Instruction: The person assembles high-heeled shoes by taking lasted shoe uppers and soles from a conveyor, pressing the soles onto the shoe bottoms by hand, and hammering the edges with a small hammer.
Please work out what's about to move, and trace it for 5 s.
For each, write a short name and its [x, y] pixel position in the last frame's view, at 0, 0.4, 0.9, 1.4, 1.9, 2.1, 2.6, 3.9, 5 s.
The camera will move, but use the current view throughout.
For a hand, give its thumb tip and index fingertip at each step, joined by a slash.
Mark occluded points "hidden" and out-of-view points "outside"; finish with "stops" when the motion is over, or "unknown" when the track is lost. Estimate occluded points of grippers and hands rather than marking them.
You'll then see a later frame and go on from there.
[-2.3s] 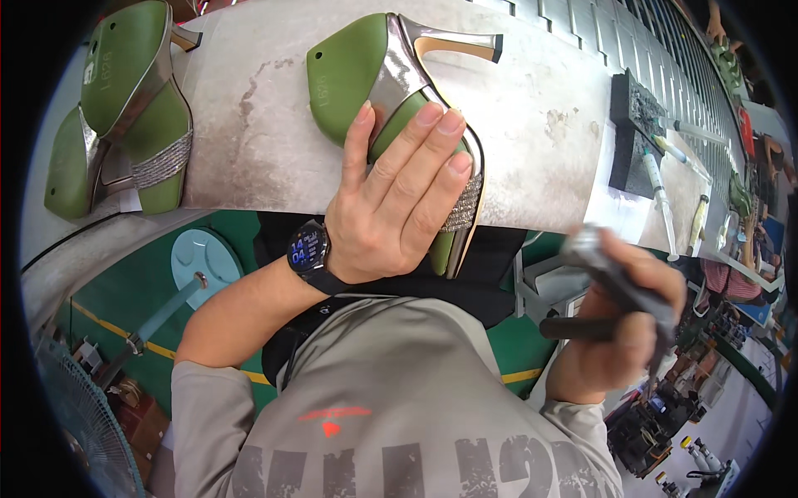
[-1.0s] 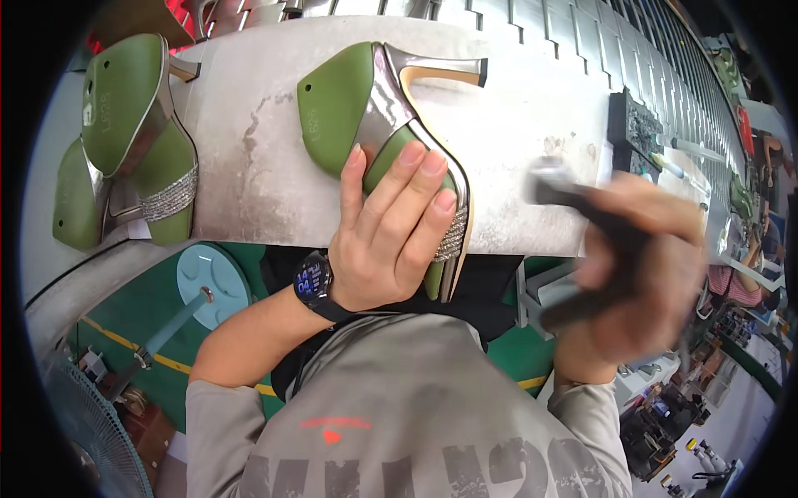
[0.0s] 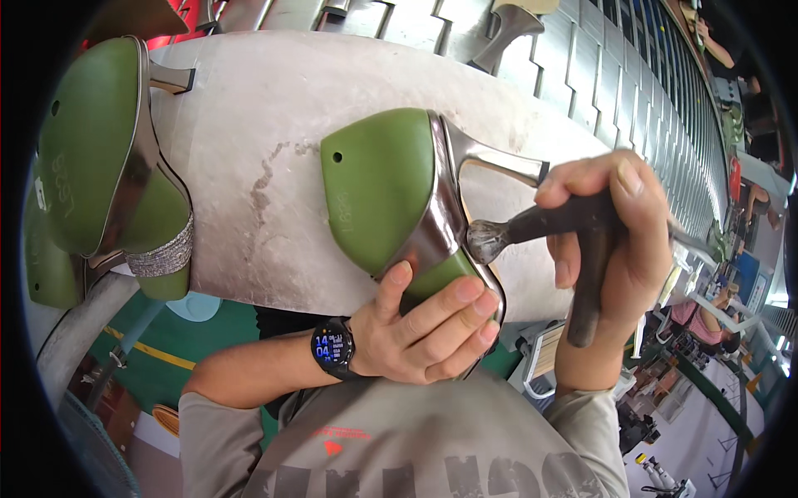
green lasted high-heeled sandal with silver heel: [418, 224] [412, 216] [416, 220] [353, 252] [629, 179] [671, 95] [681, 134] stops
small dark cobbler's hammer: [580, 218] [567, 133] [575, 175] [577, 216] [587, 226] stops
tan sole with silver high heel: [514, 25] [514, 25] [514, 25] [514, 25] [514, 25] [514, 25] [594, 65] [530, 137] [539, 187]
green lasted upper with rhinestone strap: hidden hidden hidden hidden outside outside outside [355, 175] [348, 395]
left hand: [463, 325]/[488, 327] [463, 319]/[485, 316] [466, 317]/[485, 316] [275, 393]/[258, 270] [398, 200]/[394, 149] [500, 112]/[492, 62] [582, 81]/[623, 85] [289, 249]/[244, 217] [287, 347]/[305, 280]
right hand: [619, 163]/[566, 181] [578, 63]/[529, 101] [585, 103]/[542, 141] [567, 271]/[580, 240] [676, 246]/[652, 183] [679, 98]/[672, 89] [581, 112]/[593, 85] [486, 211]/[477, 190] [379, 429]/[412, 392]

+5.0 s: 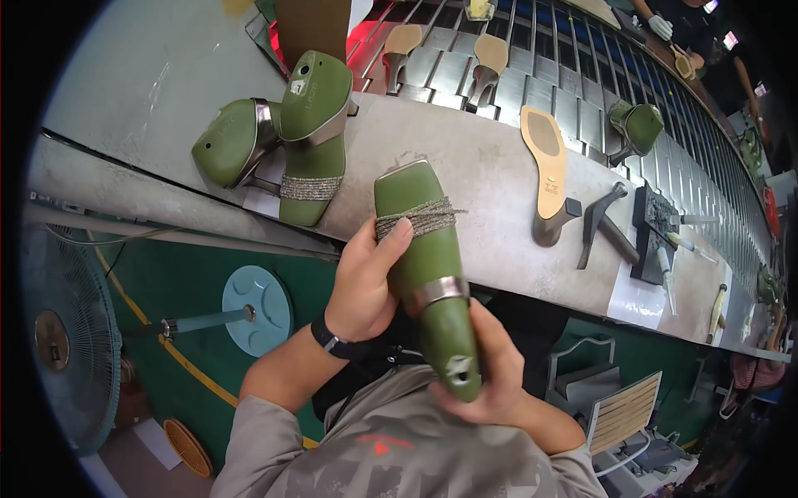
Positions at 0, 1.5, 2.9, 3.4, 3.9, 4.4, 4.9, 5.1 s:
tan sole with silver high heel: [549, 174] [549, 174] [549, 174] [549, 174] [549, 174] [549, 177] [546, 306] [540, 319]
green lasted upper with rhinestone strap: [426, 268] [444, 325] [438, 277] [453, 171] [448, 149] [456, 153] [479, 181] [503, 201]
left hand: [396, 225]/[413, 207] [428, 262]/[466, 277] [403, 273]/[401, 217] [408, 148]/[414, 93] [420, 72]/[452, 62] [423, 51]/[450, 43] [460, 82]/[495, 66] [510, 152]/[532, 117]
right hand: [433, 379]/[472, 305] [489, 267]/[486, 273] [450, 340]/[498, 288] [547, 175]/[510, 153] [592, 149]/[557, 160] [551, 227]/[560, 213] [544, 325]/[532, 309] [540, 343]/[512, 317]

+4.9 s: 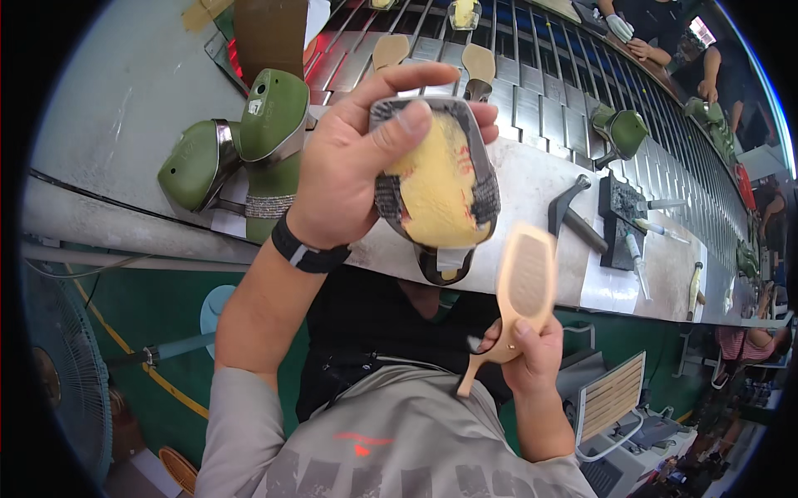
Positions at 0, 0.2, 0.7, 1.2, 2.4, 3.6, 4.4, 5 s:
tan sole with silver high heel: [517, 305] [509, 320] [467, 279] [471, 276] [528, 229] [537, 209] [370, 307] [363, 291]
green lasted upper with rhinestone strap: [439, 193] [461, 214] [420, 204] [427, 204] [472, 208] [486, 206] [399, 263] [404, 255]
left hand: [416, 97]/[452, 77] [466, 164]/[489, 126] [454, 285]/[484, 178] [473, 272]/[493, 179] [485, 99]/[521, 105] [526, 164]/[525, 88] [290, 237]/[317, 224] [404, 288]/[318, 183]
right hand: [517, 324]/[503, 309] [511, 344]/[482, 321] [471, 313]/[445, 335] [478, 308]/[447, 326] [560, 229]/[505, 229] [565, 191]/[520, 193] [411, 318]/[426, 316] [414, 302]/[439, 317]

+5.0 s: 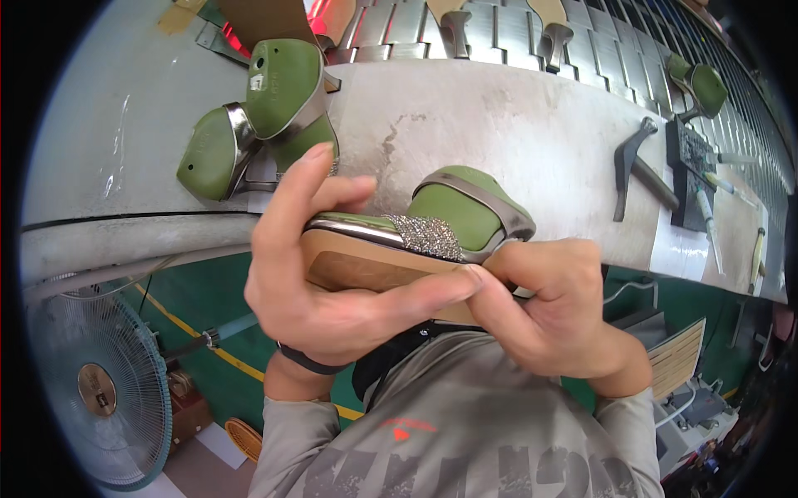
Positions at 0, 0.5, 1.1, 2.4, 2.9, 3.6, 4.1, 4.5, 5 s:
tan sole with silver high heel: [399, 274] [469, 288] [564, 184] [493, 199] [511, 184] [539, 192] [542, 193] [545, 197] [509, 189]
green lasted upper with rhinestone strap: [446, 227] [489, 229] [543, 203] [470, 183] [480, 181] [504, 193] [507, 195] [511, 198] [505, 154]
left hand: [446, 271]/[325, 154] [420, 207]/[376, 98] [455, 148]/[486, 134] [407, 85]/[508, 129] [501, 69]/[518, 93] [512, 50]/[531, 96] [526, 47]/[522, 102] [531, 53]/[522, 104] [462, 229]/[421, 160]
right hand: [464, 281]/[495, 296] [514, 291]/[551, 263] [671, 223]/[659, 186] [527, 205]/[502, 155] [530, 139]/[510, 103] [501, 145]/[517, 148] [512, 154]/[518, 146] [512, 161]/[524, 143] [526, 206]/[536, 136]

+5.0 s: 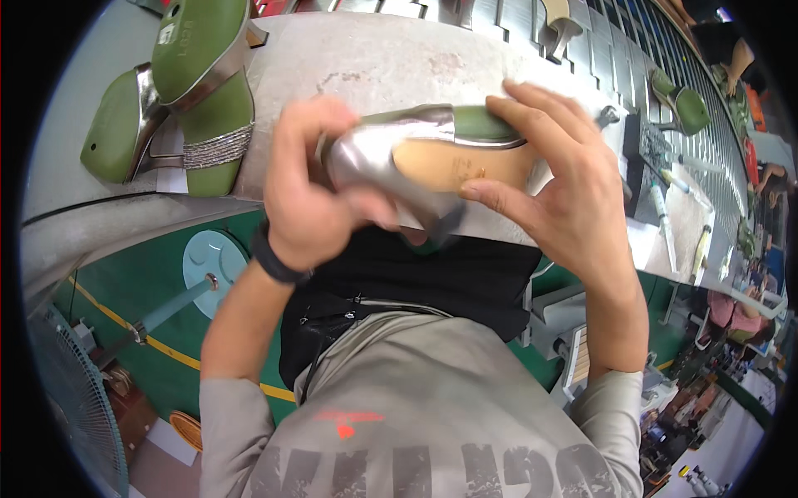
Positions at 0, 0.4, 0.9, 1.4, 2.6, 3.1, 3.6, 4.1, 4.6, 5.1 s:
small dark cobbler's hammer: [603, 122] [603, 122] [603, 122] [603, 122] [603, 122] [598, 151] [616, 226] [586, 208] [522, 232] [594, 201]
tan sole with silver high heel: [461, 166] [467, 181] [459, 183] [454, 181] [486, 167] [483, 174] [480, 180] [493, 179] [493, 180] [476, 182]
green lasted upper with rhinestone strap: [461, 124] [462, 131] [460, 132] [465, 130] [480, 131] [482, 132] [492, 140] [501, 144] [496, 134] [481, 138]
left hand: [402, 214]/[354, 124] [427, 200]/[411, 153] [425, 180]/[421, 156] [426, 182]/[431, 158] [465, 157]/[488, 88] [478, 176]/[505, 86] [484, 187]/[541, 85] [487, 190]/[538, 88] [477, 139]/[517, 86] [500, 129]/[515, 100]
right hand: [477, 186]/[498, 108] [477, 182]/[500, 154] [467, 178]/[497, 160] [463, 174]/[495, 165] [501, 161]/[509, 87] [591, 159]/[597, 125] [563, 230]/[577, 193] [548, 217]/[565, 186] [481, 229]/[506, 198] [516, 222]/[514, 184]

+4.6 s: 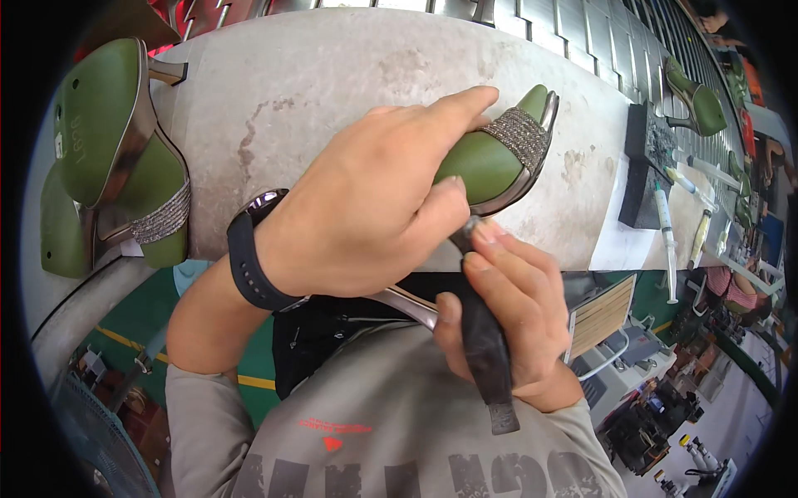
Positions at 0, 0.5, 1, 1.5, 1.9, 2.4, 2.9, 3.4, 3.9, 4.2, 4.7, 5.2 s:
small dark cobbler's hammer: [484, 330] [557, 290] [627, 247] [637, 218] [657, 127] [612, 272] [563, 321] [470, 329] [496, 335] [686, 274] [676, 196] [665, 146]
tan sole with silver high heel: [459, 230] [438, 235] [450, 227] [467, 238] [476, 220] [474, 223] [436, 232] [431, 246] [431, 232] [453, 226] [458, 225] [460, 221]
green lasted upper with rhinestone strap: [461, 168] [441, 176] [445, 160] [460, 181] [470, 179] [471, 181] [432, 180] [446, 183] [430, 175] [454, 177] stops
left hand: [436, 177]/[488, 96] [464, 166]/[486, 111] [497, 171]/[494, 112] [487, 202]/[496, 111] [484, 217]/[516, 103] [482, 212]/[510, 107] [459, 190]/[459, 138] [471, 198]/[461, 152] [458, 174]/[456, 135] [487, 220]/[486, 109] [475, 215]/[478, 119] [472, 211]/[477, 118]
right hand: [447, 285]/[474, 256] [486, 287]/[483, 240] [568, 236]/[575, 190] [589, 213]/[579, 176] [608, 106]/[592, 94] [553, 254]/[569, 207] [509, 282]/[545, 247] [434, 305]/[448, 274] [427, 307]/[436, 267] [721, 308]/[695, 230] [636, 159]/[617, 137] [609, 105]/[586, 101]

